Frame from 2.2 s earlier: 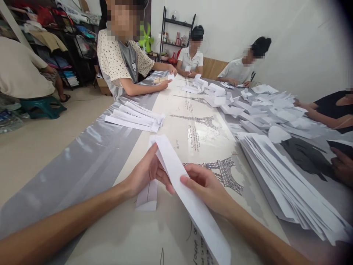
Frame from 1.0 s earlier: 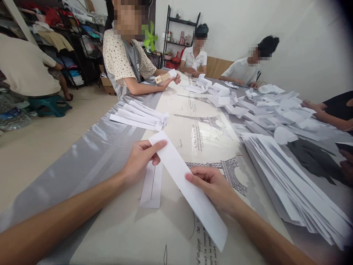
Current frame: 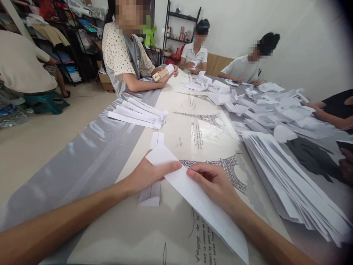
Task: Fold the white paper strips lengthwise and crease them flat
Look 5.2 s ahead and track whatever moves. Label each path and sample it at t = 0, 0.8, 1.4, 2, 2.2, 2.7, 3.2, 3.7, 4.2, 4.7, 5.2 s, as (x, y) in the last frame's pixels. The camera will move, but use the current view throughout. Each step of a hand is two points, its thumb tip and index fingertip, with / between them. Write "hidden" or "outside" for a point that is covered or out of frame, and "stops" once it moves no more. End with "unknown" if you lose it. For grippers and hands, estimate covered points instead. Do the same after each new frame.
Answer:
long white paper strip: (193, 194) (158, 150) (172, 168) (171, 161) (170, 156) (185, 142) (199, 199) (188, 190) (192, 194) (194, 188) (189, 197)
left hand: (180, 161)/(172, 167) (158, 137)/(148, 140) (176, 154)/(164, 163) (167, 141)/(156, 150) (156, 129)/(146, 138) (149, 129)/(143, 137) (189, 203)/(165, 214) (183, 166)/(171, 187) (182, 164)/(166, 183) (187, 180)/(180, 195) (179, 158)/(163, 174)
right hand: (188, 173)/(186, 181) (190, 171)/(194, 188) (185, 180)/(187, 188) (191, 170)/(189, 185) (193, 168)/(190, 182) (226, 145)/(224, 151) (212, 152)/(207, 153) (192, 167)/(190, 164) (189, 171)/(188, 172) (191, 169)/(190, 165) (186, 178)/(182, 174)

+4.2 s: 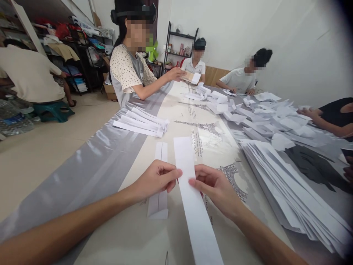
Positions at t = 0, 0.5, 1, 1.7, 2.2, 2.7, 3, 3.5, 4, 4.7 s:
long white paper strip: (193, 200) (195, 195) (190, 204) (194, 209) (200, 205) (198, 192) (195, 188) (197, 207) (199, 209) (204, 202)
left hand: (183, 171)/(168, 189) (188, 187)/(182, 202) (180, 165)/(165, 181) (169, 149)/(164, 163) (176, 157)/(171, 175) (173, 155)/(169, 176) (170, 152)/(168, 172) (180, 165)/(174, 185) (175, 157)/(171, 177) (175, 157)/(172, 174)
right hand: (190, 178)/(189, 179) (191, 176)/(191, 172) (186, 185)/(183, 181) (187, 181)/(195, 196) (190, 173)/(193, 187) (193, 166)/(180, 181) (192, 170)/(182, 179) (186, 184)/(184, 198) (186, 183)/(186, 200) (193, 167)/(180, 181)

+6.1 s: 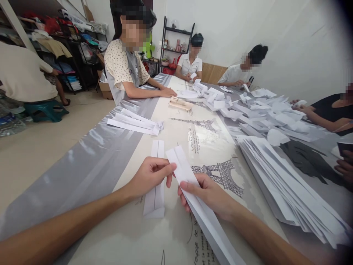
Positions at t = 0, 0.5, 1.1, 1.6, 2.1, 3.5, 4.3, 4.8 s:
long white paper strip: (200, 206) (198, 207) (195, 207) (193, 210) (193, 212) (195, 217) stops
left hand: (177, 165)/(168, 185) (174, 161)/(166, 178) (174, 162)/(163, 179) (176, 166)/(163, 182) (180, 174)/(167, 188) (181, 175)/(175, 185) (178, 171)/(172, 180) (181, 174)/(174, 182)
right hand: (180, 182)/(181, 197) (179, 184)/(180, 199) (178, 188)/(179, 202) (177, 189)/(179, 200) (180, 183)/(179, 192) (179, 185)/(188, 196) (180, 180)/(179, 186) (180, 180)/(185, 192)

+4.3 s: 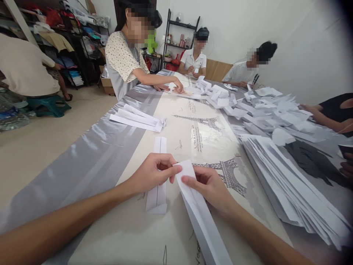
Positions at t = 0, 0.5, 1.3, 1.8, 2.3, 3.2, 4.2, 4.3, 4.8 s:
long white paper strip: (199, 212) (200, 213) (200, 210) (198, 204) (192, 195) (187, 189) (180, 177) (179, 176) (175, 169)
left hand: (181, 168)/(175, 176) (184, 170)/(177, 179) (181, 168)/(176, 176) (179, 166)/(166, 177) (180, 168)/(168, 176) (180, 170)/(167, 178) (181, 178)/(172, 185) (181, 182)/(174, 191) (182, 176)/(172, 186)
right hand: (183, 177)/(182, 183) (183, 176)/(188, 189) (182, 179)/(180, 186) (181, 182)/(177, 189) (181, 182)/(177, 188) (181, 192)/(174, 185) (183, 187)/(181, 192) (183, 186)/(179, 190) (184, 181)/(182, 189)

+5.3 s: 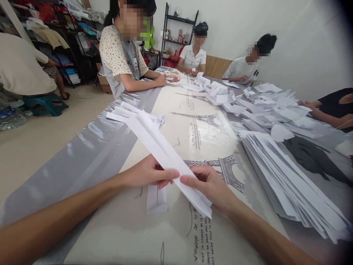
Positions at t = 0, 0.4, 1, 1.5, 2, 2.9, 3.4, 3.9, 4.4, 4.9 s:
long white paper strip: (169, 160) (167, 157) (166, 155) (161, 148) (153, 140) (157, 137) (164, 146) (175, 158) (169, 151) (200, 164)
left hand: (180, 174)/(170, 183) (179, 166)/(171, 175) (181, 171)/(174, 180) (181, 165)/(171, 176) (176, 157)/(169, 173) (163, 136)/(152, 158) (171, 149)/(159, 171) (178, 158)/(166, 179) (169, 155)/(176, 148) (179, 167)/(192, 161)
right hand: (181, 178)/(179, 184) (183, 174)/(185, 182) (183, 175)/(183, 183) (184, 173)/(188, 185) (186, 170)/(187, 181) (197, 160)/(204, 178) (190, 168)/(192, 175) (186, 177)/(195, 185) (207, 154)/(208, 144) (202, 156)/(199, 165)

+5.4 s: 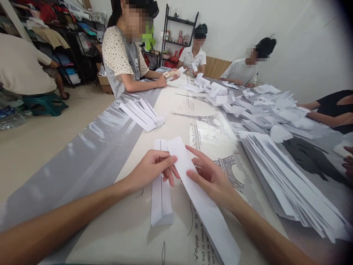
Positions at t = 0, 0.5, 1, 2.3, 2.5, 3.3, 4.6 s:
long white paper strip: (199, 196) (201, 201) (204, 203) (201, 205) (203, 206) (202, 208) (197, 193)
left hand: (181, 158)/(177, 174) (178, 157)/(173, 175) (175, 152)/(170, 172) (175, 151)/(160, 171) (176, 151)/(160, 171) (178, 168)/(175, 173) (174, 160)/(169, 167)
right hand: (189, 171)/(185, 149) (190, 171)/(185, 150) (188, 174)/(182, 150) (183, 171)/(179, 183) (183, 171)/(181, 188) (179, 180)/(177, 198) (181, 179)/(180, 191)

